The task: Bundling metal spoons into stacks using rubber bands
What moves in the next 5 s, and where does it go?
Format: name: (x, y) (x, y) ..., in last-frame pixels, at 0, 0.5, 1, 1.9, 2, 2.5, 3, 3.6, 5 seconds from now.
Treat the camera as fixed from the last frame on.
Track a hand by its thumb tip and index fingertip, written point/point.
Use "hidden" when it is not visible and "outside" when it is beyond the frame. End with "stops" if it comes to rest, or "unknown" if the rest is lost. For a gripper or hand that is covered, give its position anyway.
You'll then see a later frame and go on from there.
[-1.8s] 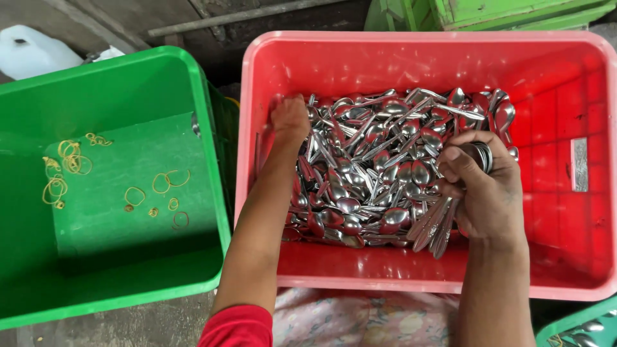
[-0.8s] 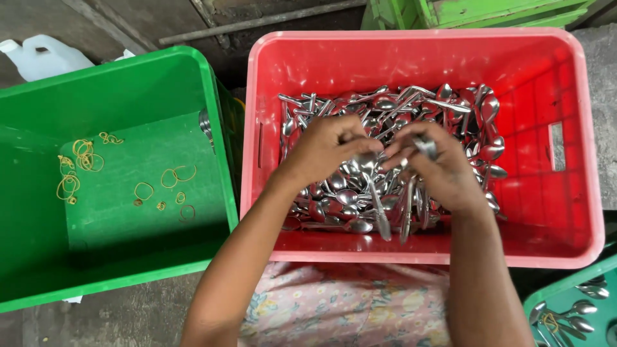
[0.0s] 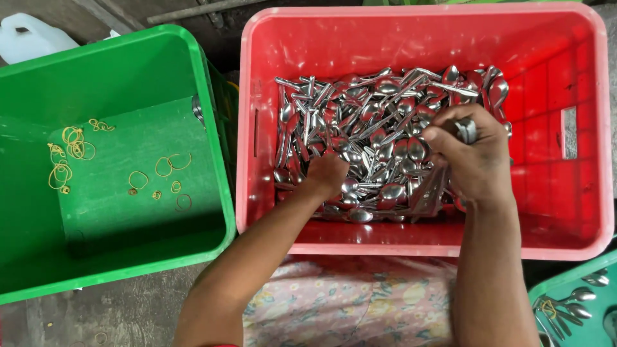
stack of metal spoons: (445, 159) (414, 164) (448, 155) (450, 144) (462, 145) (387, 148) (398, 153) (396, 156) (451, 138)
left hand: (337, 177)/(333, 177) (387, 148)/(388, 141) (368, 186)/(364, 194) (355, 162)/(363, 146) (334, 166)/(341, 148) (352, 128)/(360, 117) (341, 168)/(335, 150) (361, 130)/(370, 131) (371, 112)/(376, 120)
right hand: (428, 135)/(441, 125) (393, 155)/(398, 139) (442, 122)/(461, 111) (503, 108)/(502, 91) (536, 97)/(528, 90) (361, 161)/(380, 135) (403, 141)/(396, 120) (377, 156)/(383, 141) (469, 114)/(502, 83)

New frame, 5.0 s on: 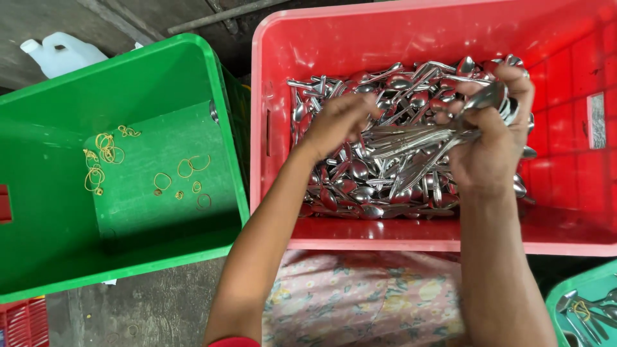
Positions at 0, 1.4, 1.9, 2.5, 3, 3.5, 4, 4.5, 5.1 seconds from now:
stack of metal spoons: (453, 130) (418, 148) (414, 163) (473, 159) (468, 150) (457, 148) (484, 128) (483, 144) (498, 141)
left hand: (371, 106)/(377, 115) (390, 131)/(389, 128) (391, 178)/(378, 167) (385, 344)/(396, 333) (351, 156)/(350, 149) (374, 132)/(382, 112) (393, 133)/(374, 114) (384, 113)/(390, 103) (427, 113)/(410, 109)
right hand: (472, 104)/(505, 71) (410, 133)/(416, 115) (440, 131)/(448, 112) (512, 124)/(524, 96) (492, 104)/(513, 92) (472, 114)/(489, 94) (537, 89)/(566, 72) (498, 99)/(522, 83) (526, 123)/(549, 75)

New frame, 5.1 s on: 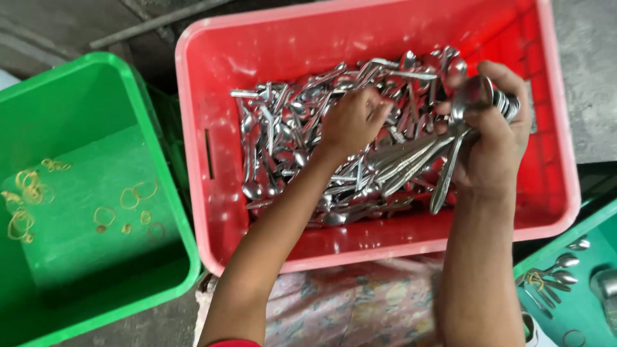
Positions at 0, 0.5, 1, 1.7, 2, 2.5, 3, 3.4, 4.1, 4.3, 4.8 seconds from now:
stack of metal spoons: (448, 133) (450, 134) (458, 131) (439, 125) (385, 139) (383, 142) (385, 136) (363, 157) (393, 157) (427, 150) (423, 151)
metal spoon: hidden hidden hidden hidden (339, 150) (369, 196) (342, 198) (338, 180) hidden hidden hidden
left hand: (385, 108)/(370, 105) (357, 113)/(361, 110) (392, 94)/(402, 77) (360, 140)/(360, 133) (358, 129)/(360, 121) (356, 130)/(360, 134) (333, 129)/(339, 108) (309, 122)/(312, 112) (318, 120)/(314, 125) (314, 150)/(308, 146) (343, 137)/(343, 135)
right hand: (473, 112)/(488, 63) (449, 97)/(470, 79) (478, 101)/(501, 68) (408, 120)/(425, 88) (350, 159)/(369, 121) (352, 153)/(358, 124) (369, 132)/(362, 103) (334, 169)/(336, 138) (390, 125)/(400, 99) (458, 107)/(467, 76) (409, 147)/(418, 118)

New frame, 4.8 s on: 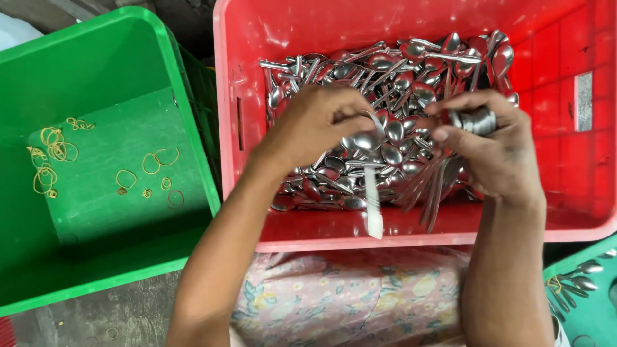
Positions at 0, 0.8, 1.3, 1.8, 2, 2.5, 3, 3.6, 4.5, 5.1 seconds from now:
stack of metal spoons: (453, 145) (463, 159) (418, 149) (437, 164) (460, 153) (450, 153) (402, 167) (414, 153) (335, 177) hidden
left hand: (370, 124)/(370, 122) (343, 129)/(336, 136) (357, 134)/(347, 136) (342, 129)/(342, 121) (344, 154)/(342, 155) (340, 136)/(339, 136) (399, 132)/(389, 135) (379, 166)/(367, 137) (311, 232)/(307, 246) (250, 221)/(253, 222)
right hand: (439, 140)/(452, 110) (477, 140)/(489, 105) (393, 158)/(399, 128) (451, 136)/(464, 101) (489, 126)/(507, 91) (473, 118)/(485, 102) (401, 142)/(414, 125) (429, 116)/(443, 87) (366, 167)/(359, 122) (293, 219)/(300, 211)

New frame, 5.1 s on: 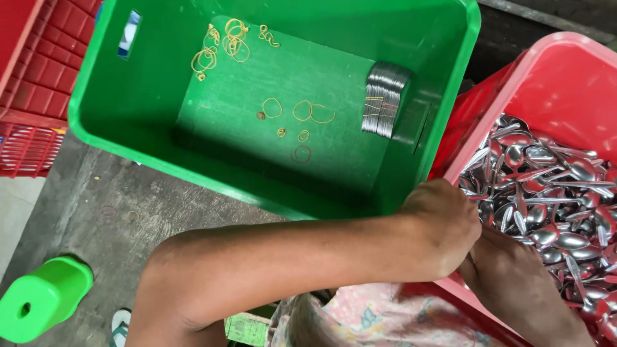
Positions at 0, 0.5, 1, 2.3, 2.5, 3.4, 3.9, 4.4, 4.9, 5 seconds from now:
stack of metal spoons: hidden hidden hidden outside outside (574, 275) (594, 268) (563, 226) (577, 242) (570, 228)
yellow rubber band: (272, 40) hidden hidden outside outside hidden hidden (592, 275) (578, 288) (583, 273)
left hand: (445, 236)/(438, 236) (280, 39)/(286, 32) (271, 47)/(278, 32) (584, 221)/(604, 224) outside outside/(604, 299) outside/(601, 315) (592, 249)/(556, 256) (611, 272)/(603, 270) (608, 262)/(593, 257)

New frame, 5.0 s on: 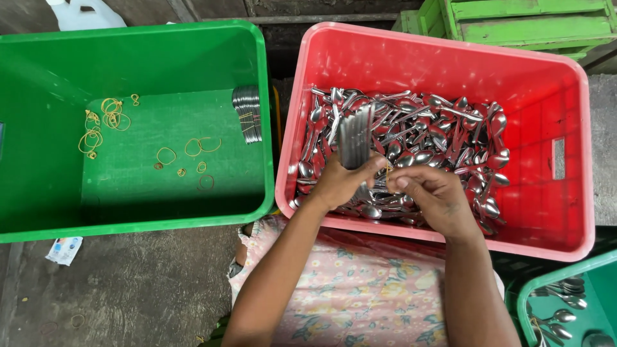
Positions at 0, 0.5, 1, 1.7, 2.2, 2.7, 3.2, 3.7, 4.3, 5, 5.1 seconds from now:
stack of metal spoons: (356, 152) (361, 157) (366, 159) (373, 179) (378, 207) (396, 212) (358, 175) (404, 195) (373, 183) (430, 253) (424, 234)
yellow rubber band: (389, 178) (388, 183) (406, 176) (435, 165) (397, 187) (398, 209) (399, 230) (471, 193) (397, 223) (420, 225) (409, 234)
left hand: (382, 163)/(382, 164) (384, 169)/(386, 177) (386, 170)/(385, 180) (391, 197)/(381, 206) (394, 231)/(388, 232) (405, 235)/(387, 225) (356, 158)/(368, 197) (390, 209)/(384, 217) (369, 169)/(386, 195) (420, 263)/(404, 237) (407, 250)/(401, 228)
right hand: (402, 183)/(392, 173) (391, 195)/(383, 185) (382, 189)/(384, 170) (415, 177)/(427, 131) (378, 192)/(378, 172) (410, 230)/(384, 197) (472, 322)/(451, 319) (449, 211)/(461, 137) (438, 290)/(420, 290) (415, 200)/(400, 198) (428, 207)/(411, 213)

